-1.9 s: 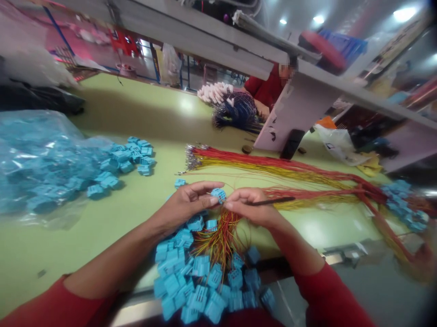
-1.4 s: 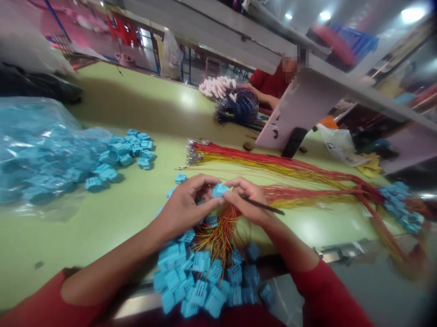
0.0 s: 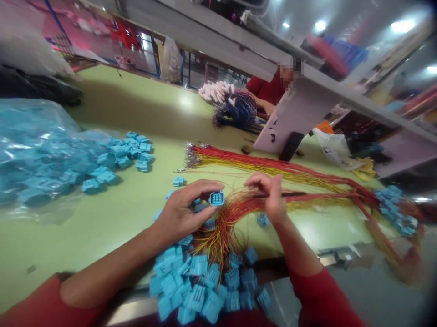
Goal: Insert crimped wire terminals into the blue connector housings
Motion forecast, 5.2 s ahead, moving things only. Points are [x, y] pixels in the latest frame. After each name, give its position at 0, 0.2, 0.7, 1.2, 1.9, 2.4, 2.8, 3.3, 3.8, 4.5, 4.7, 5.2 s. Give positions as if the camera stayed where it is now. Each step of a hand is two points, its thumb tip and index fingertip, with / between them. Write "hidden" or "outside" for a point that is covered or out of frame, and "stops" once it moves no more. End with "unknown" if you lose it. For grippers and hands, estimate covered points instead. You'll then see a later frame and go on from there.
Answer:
blue connector housing: [216, 198] [216, 200] [217, 201] [215, 198] [213, 194] [213, 195] [213, 195] [213, 196] [213, 195] [216, 201] [218, 202] [219, 208]
thin black pick tool: [280, 194] [275, 195] [258, 197] [264, 200] [263, 216] [263, 223] [262, 225] [260, 225] [264, 220] [264, 202] [261, 194] [261, 194]
left hand: [217, 202]/[225, 191] [218, 204]/[223, 192] [217, 205]/[224, 194] [217, 203]/[222, 190] [214, 200]/[218, 186] [212, 200]/[218, 187] [212, 199]/[219, 188] [212, 200]/[219, 190] [212, 200]/[219, 188] [212, 204]/[226, 193] [214, 208]/[227, 197] [216, 214]/[227, 202]
right hand: [276, 175]/[246, 190] [274, 178]/[245, 187] [252, 187]/[234, 188] [244, 190]/[239, 194] [232, 211]/[226, 209] [231, 215]/[225, 211] [230, 217]/[224, 213] [229, 217]/[223, 213] [231, 214]/[227, 210] [237, 204]/[233, 205] [238, 198]/[235, 202] [238, 201]/[237, 206]

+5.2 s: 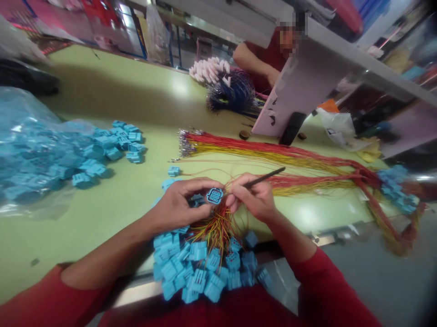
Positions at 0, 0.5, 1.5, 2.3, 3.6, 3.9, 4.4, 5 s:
blue connector housing: [215, 196] [213, 199] [206, 199] [202, 199] [197, 175] [197, 175] [199, 175] [203, 191]
thin black pick tool: [258, 180] [257, 186] [247, 186] [242, 190] [189, 143] [187, 147] [191, 145] hidden
yellow wire with crimped terminal: hidden hidden hidden hidden [207, 189] [208, 187] [212, 184] [226, 157]
left hand: [212, 202]/[223, 190] [212, 201]/[224, 194] [214, 203]/[213, 200] [215, 202]/[211, 205] [199, 163]/[201, 168] [198, 164]/[199, 167] [203, 165]/[203, 170] [215, 179]/[208, 186]
right hand: [233, 188]/[232, 193] [227, 194]/[228, 201] [218, 194]/[218, 201] [215, 196]/[214, 203] [207, 194]/[210, 195] [209, 192]/[214, 193] [214, 181]/[217, 184] [233, 152]/[231, 155]

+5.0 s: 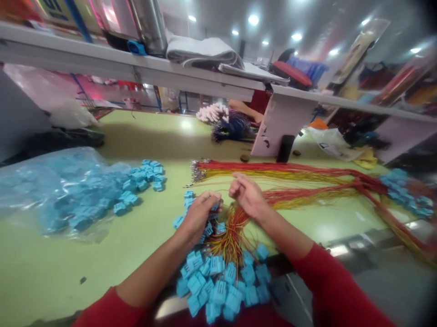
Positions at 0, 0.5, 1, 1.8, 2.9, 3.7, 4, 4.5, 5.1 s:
blue connector housing: [215, 206] [211, 206] [211, 206] [209, 205] [211, 206] [197, 214] [198, 227] [201, 210] [202, 210]
thin black pick tool: hidden hidden [249, 199] [231, 157] stops
yellow wire with crimped terminal: [231, 178] hidden hidden hidden hidden [230, 199] [222, 190] [198, 185] [194, 184]
left hand: [224, 195]/[219, 202] [219, 194]/[215, 201] [220, 195]/[215, 201] [217, 193]/[214, 200] [221, 208]/[218, 202] [206, 214]/[204, 214] [205, 227]/[202, 225] [206, 212]/[203, 205] [205, 213]/[203, 202]
right hand: [236, 173]/[235, 176] [236, 212]/[228, 212] [251, 205]/[250, 198] [231, 157]/[232, 157] [261, 245]/[262, 246] [241, 201]/[234, 194] [225, 185]/[229, 188] [206, 186]/[206, 186] [202, 185]/[201, 187]

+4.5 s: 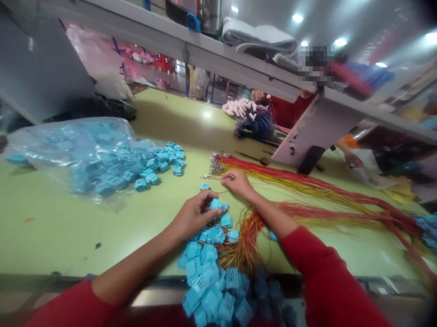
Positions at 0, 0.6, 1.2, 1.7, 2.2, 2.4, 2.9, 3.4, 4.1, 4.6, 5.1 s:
blue connector housing: [216, 205] [217, 205] [222, 203] [223, 206] [224, 211] [223, 210] [224, 210] [226, 211] [226, 214] [221, 218] [226, 228]
yellow wire with crimped terminal: [214, 177] [212, 176] [230, 202] [234, 201] [234, 204] [234, 206] [238, 217] [235, 217] [234, 218] [234, 219] hidden
left hand: [221, 208]/[219, 200] [220, 209]/[220, 197] [225, 210]/[227, 198] [226, 214]/[225, 202] [227, 216]/[227, 203] [227, 218]/[227, 205] [229, 214]/[227, 206] [229, 216]/[228, 207] [229, 222]/[229, 210] [224, 223]/[226, 214] [228, 236]/[231, 226]
right hand: [222, 181]/[222, 180] [220, 178]/[218, 180] [235, 204]/[229, 205] [240, 203]/[240, 207] [238, 206]/[237, 209] [240, 208]/[239, 212] [244, 221]/[242, 227] [243, 221]/[240, 227] [237, 223]/[234, 228] [249, 208]/[246, 201] [214, 178]/[216, 177]

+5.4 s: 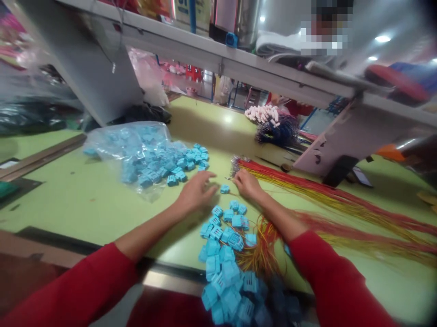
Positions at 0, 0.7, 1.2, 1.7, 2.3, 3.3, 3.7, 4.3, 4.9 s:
blue connector housing: [203, 166] [213, 182] [233, 193] [234, 197] [238, 205] [242, 208] [240, 204] [244, 209] [225, 208]
yellow wire with crimped terminal: [231, 179] [237, 193] [243, 200] [244, 202] [244, 203] [247, 204] [251, 208] [249, 213] [242, 197]
left hand: [217, 187]/[217, 180] [217, 185]/[213, 179] [233, 203]/[234, 190] [232, 206]/[235, 194] [234, 212]/[238, 202] [236, 218]/[240, 206] [237, 213]/[239, 201] [239, 217]/[245, 206] [238, 215]/[242, 199]
right hand: [235, 180]/[235, 182] [238, 194]/[239, 196] [249, 203]/[248, 208] [248, 204]/[249, 210] [242, 207]/[243, 196] [245, 210]/[243, 208] [252, 208]/[256, 214] [252, 217]/[251, 222] [252, 203]/[250, 198]

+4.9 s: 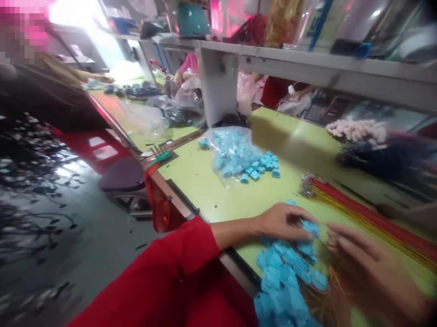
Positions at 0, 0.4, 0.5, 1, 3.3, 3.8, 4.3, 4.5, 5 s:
yellow wire with crimped terminal: [324, 225] [329, 231] [332, 229] [330, 224] hidden hidden [328, 225] [337, 232] [330, 236]
left hand: [315, 243]/[321, 227] [315, 246]/[317, 230] [315, 243]/[316, 230] [309, 236]/[314, 229] unknown
right hand: [336, 238]/[330, 230] [339, 235]/[339, 238] [341, 239]/[339, 240] [344, 223]/[341, 228] unknown

